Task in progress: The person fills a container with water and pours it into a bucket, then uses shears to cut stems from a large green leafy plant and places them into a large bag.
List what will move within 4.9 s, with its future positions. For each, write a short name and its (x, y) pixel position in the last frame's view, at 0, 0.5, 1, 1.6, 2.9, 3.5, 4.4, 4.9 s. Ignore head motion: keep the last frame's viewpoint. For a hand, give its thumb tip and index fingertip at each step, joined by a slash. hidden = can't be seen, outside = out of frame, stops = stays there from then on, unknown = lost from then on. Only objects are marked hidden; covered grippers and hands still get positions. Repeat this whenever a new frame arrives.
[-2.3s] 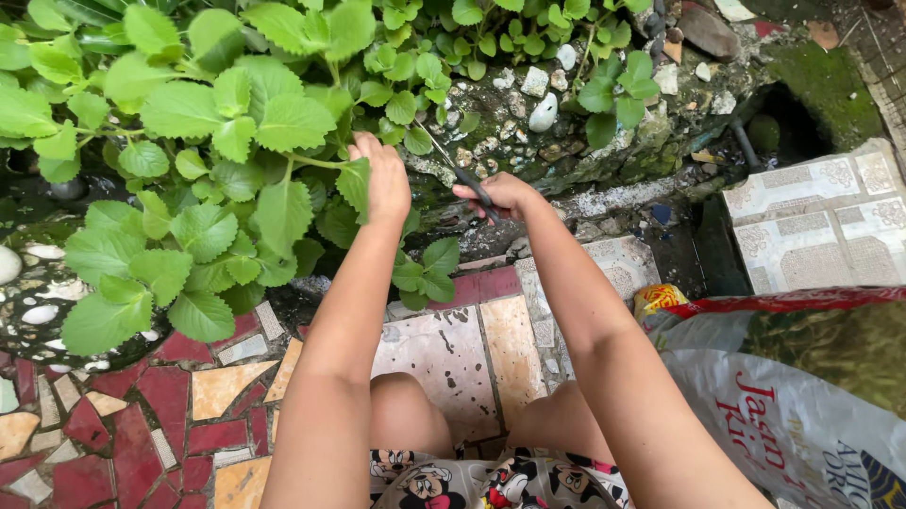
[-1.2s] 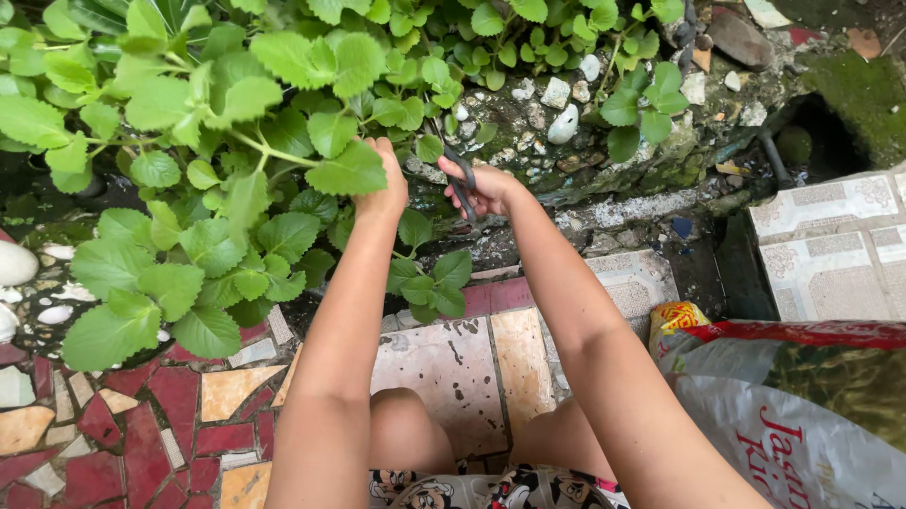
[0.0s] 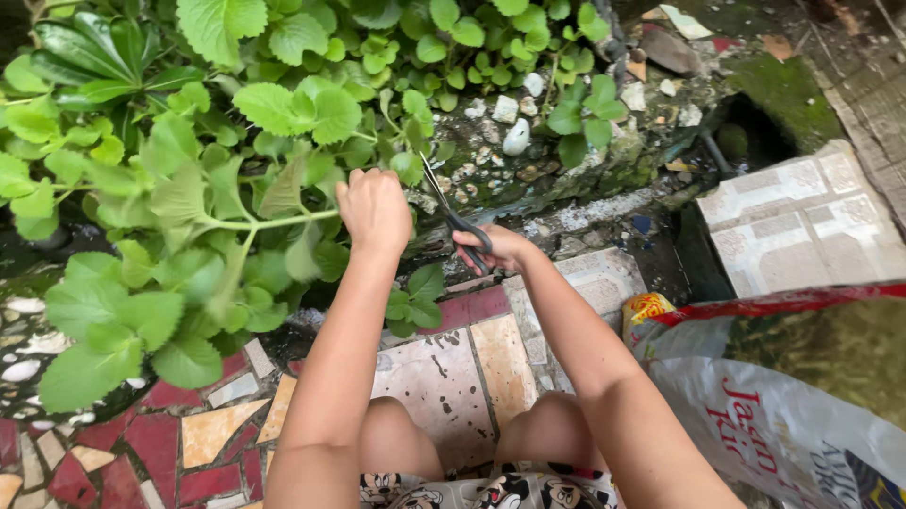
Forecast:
black-handled shears: (452, 218) (518, 240) (593, 235) (572, 241) (426, 182) (417, 168) (408, 189) (423, 204)
branching stem with large leaves: (255, 223) (464, 182) outside outside hidden hidden hidden hidden
long stem with broad leaves: hidden hidden hidden hidden (251, 155) (248, 153) (240, 137) (254, 128)
left hand: (386, 192)/(391, 189) (625, 131)/(622, 123) outside outside (360, 207)/(354, 190) (351, 207)/(349, 198) (344, 214)/(345, 206) (347, 207)/(348, 177)
right hand: (457, 229)/(463, 251) (513, 250)/(523, 265) (588, 266)/(590, 283) (562, 266)/(575, 283) (417, 198)/(445, 210) (409, 188)/(447, 193) (392, 198)/(426, 211) (423, 227)/(444, 240)

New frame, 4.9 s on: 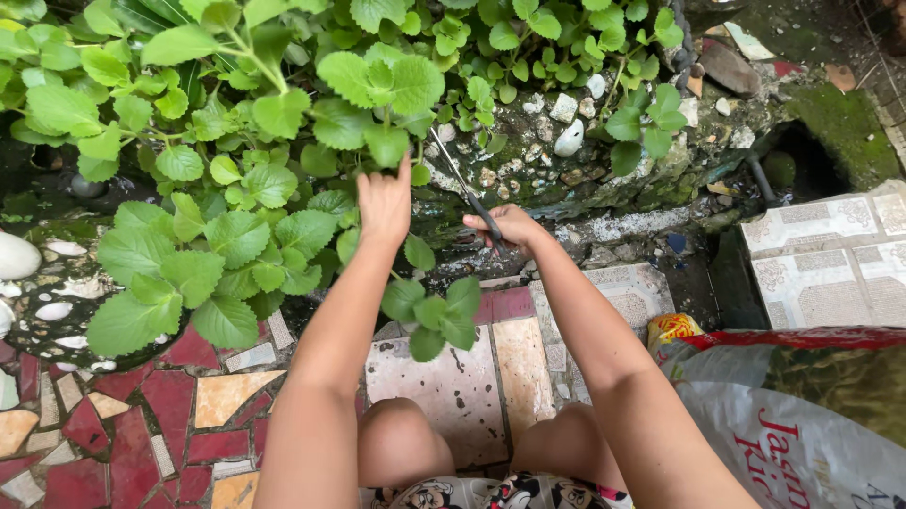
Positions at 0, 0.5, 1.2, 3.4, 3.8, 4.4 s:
black-handled shears: (469, 195) (432, 193) (397, 172) (729, 307) (707, 302) (679, 294)
long stem with broad leaves: (311, 99) (277, 112) (265, 154) hidden outside outside
left hand: (391, 189)/(396, 159) (372, 183)/(362, 155) (374, 175)/(352, 148) unknown
right hand: (466, 218)/(484, 234) (433, 208)/(450, 235) (390, 159)/(401, 200) (706, 287)/(707, 290) (695, 313)/(693, 313) (649, 338)/(660, 343)

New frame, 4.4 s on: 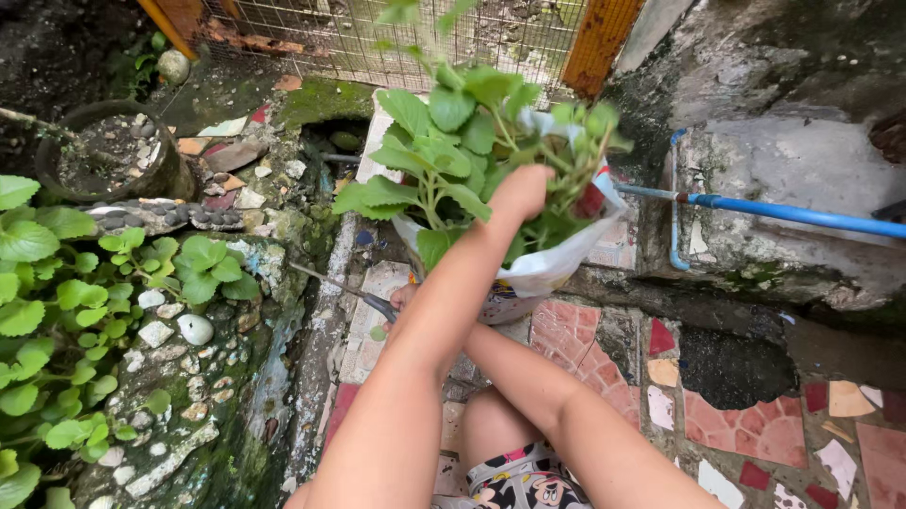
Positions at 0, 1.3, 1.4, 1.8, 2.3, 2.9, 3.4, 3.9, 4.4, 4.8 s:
black-handled shears: (362, 296) (297, 302) (323, 313) (224, 292) (185, 307) (169, 299) (181, 293) (189, 277) (271, 148) (507, 60)
long stem with broad leaves: (474, 148) (495, 139) stops
small thin leafy sprig: (195, 274) (195, 274) (195, 274) (195, 274) (194, 268) (197, 248) (203, 252) (174, 252) (200, 153) (432, 77)
left hand: (540, 197)/(549, 182) (300, 194)/(292, 184) (235, 243)/(228, 239) (214, 295)/(193, 297) (213, 294)/(217, 292) (230, 287)/(232, 286) (217, 290)/(223, 274) (222, 280)/(221, 280) (255, 185)/(252, 182) (472, 105)/(466, 104)
right hand: (387, 331)/(397, 321) (333, 324)/(344, 320) (319, 322)/(335, 320) (236, 306)/(262, 316) (174, 319)/(217, 329) (151, 314)/(191, 314) (174, 318)/(202, 303) (202, 310)/(226, 309) (275, 203)/(288, 201) (488, 120)/(503, 131)

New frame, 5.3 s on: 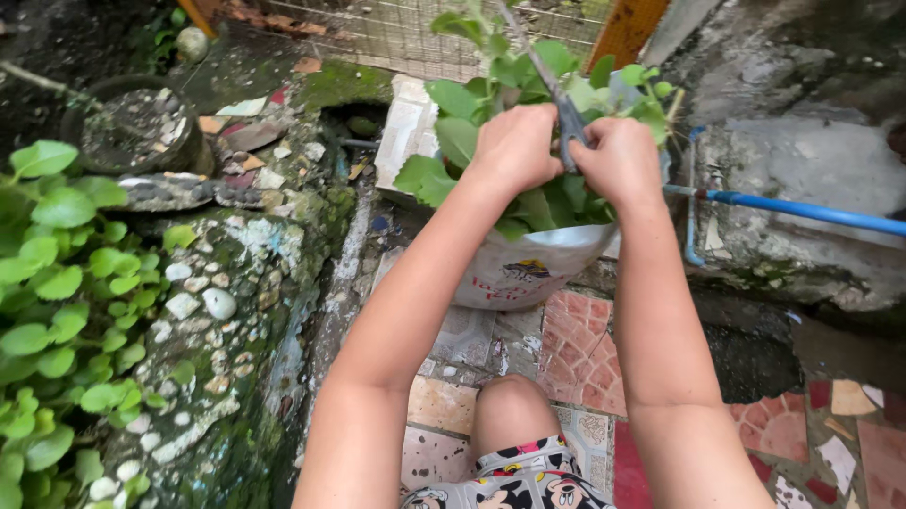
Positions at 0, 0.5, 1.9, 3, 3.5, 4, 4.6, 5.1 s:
black-handled shears: (559, 99) (337, 139) outside outside outside outside stops
left hand: (552, 163)/(542, 142) (348, 193)/(336, 179) outside outside outside outside outside outside
right hand: (572, 145)/(585, 147) (375, 189)/(401, 180) outside/(205, 508) outside/(161, 506) outside outside outside outside

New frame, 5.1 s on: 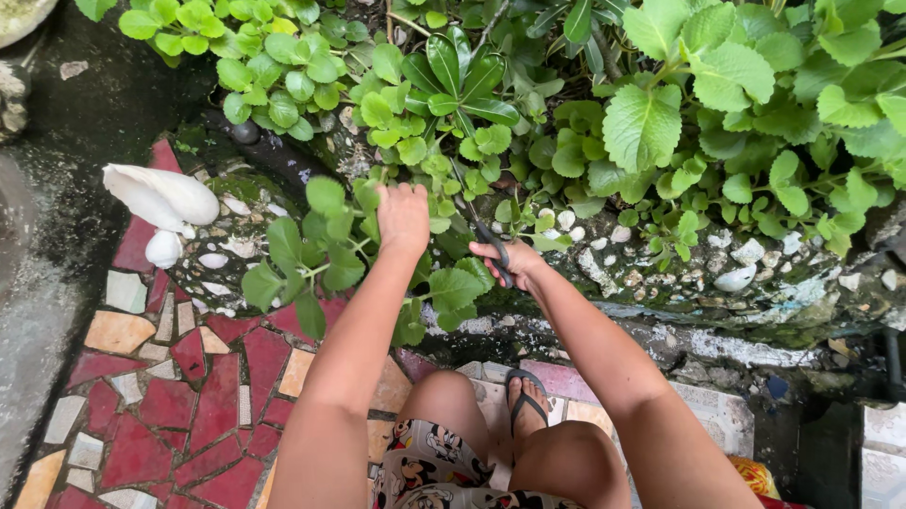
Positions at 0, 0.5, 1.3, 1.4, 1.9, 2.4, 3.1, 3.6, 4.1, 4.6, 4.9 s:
black-handled shears: (478, 228) (488, 245) (465, 236) (460, 229) (432, 201) (428, 200) (460, 251) (453, 231) (442, 219) (503, 240) (501, 257)
bunch of leafy stems: (365, 247) (393, 259) (402, 257) (401, 255) (406, 252) (406, 257) (421, 269) (426, 262) (422, 261) (401, 279) (444, 292)
left hand: (413, 211)/(415, 195) (384, 223)/(379, 225) (393, 199)/(384, 206) (397, 194)/(392, 205) (388, 195)/(389, 200) (386, 209)/(389, 211) (392, 215)/(393, 216) (418, 210)/(407, 211) (413, 219)/(403, 216) (381, 260)/(373, 249) (448, 266)/(437, 251)
right hand: (472, 246)/(492, 259) (487, 265)/(504, 282) (462, 258)/(488, 271) (455, 246)/(480, 264) (419, 211)/(447, 232) (417, 220)/(444, 229) (459, 278)/(492, 288) (445, 238)/(465, 263) (436, 245)/(461, 254) (502, 272)/(521, 271) (497, 287)/(500, 282)

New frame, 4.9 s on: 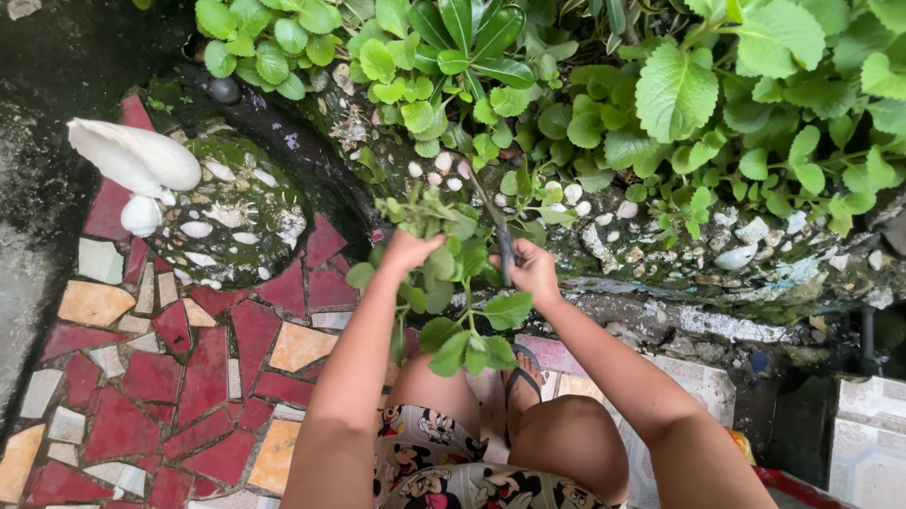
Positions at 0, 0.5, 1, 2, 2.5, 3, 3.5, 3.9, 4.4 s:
black-handled shears: (501, 230) (509, 254) (581, 250) (529, 220) (540, 219) outside hidden hidden outside
bunch of leafy stems: (442, 266) (474, 282) (456, 273) (459, 261) (456, 249) (767, 167) outside outside outside
left hand: (446, 239)/(434, 223) (484, 260)/(482, 249) (451, 245)/(454, 237) (459, 239)/(461, 229) (453, 231)/(444, 209) (772, 208)/(778, 129) outside outside outside
right hand: (497, 261)/(500, 255) (502, 284)/(506, 276) (598, 263)/(581, 287) (519, 229)/(526, 251) (539, 242)/(536, 261) (867, 334)/(825, 353) unknown

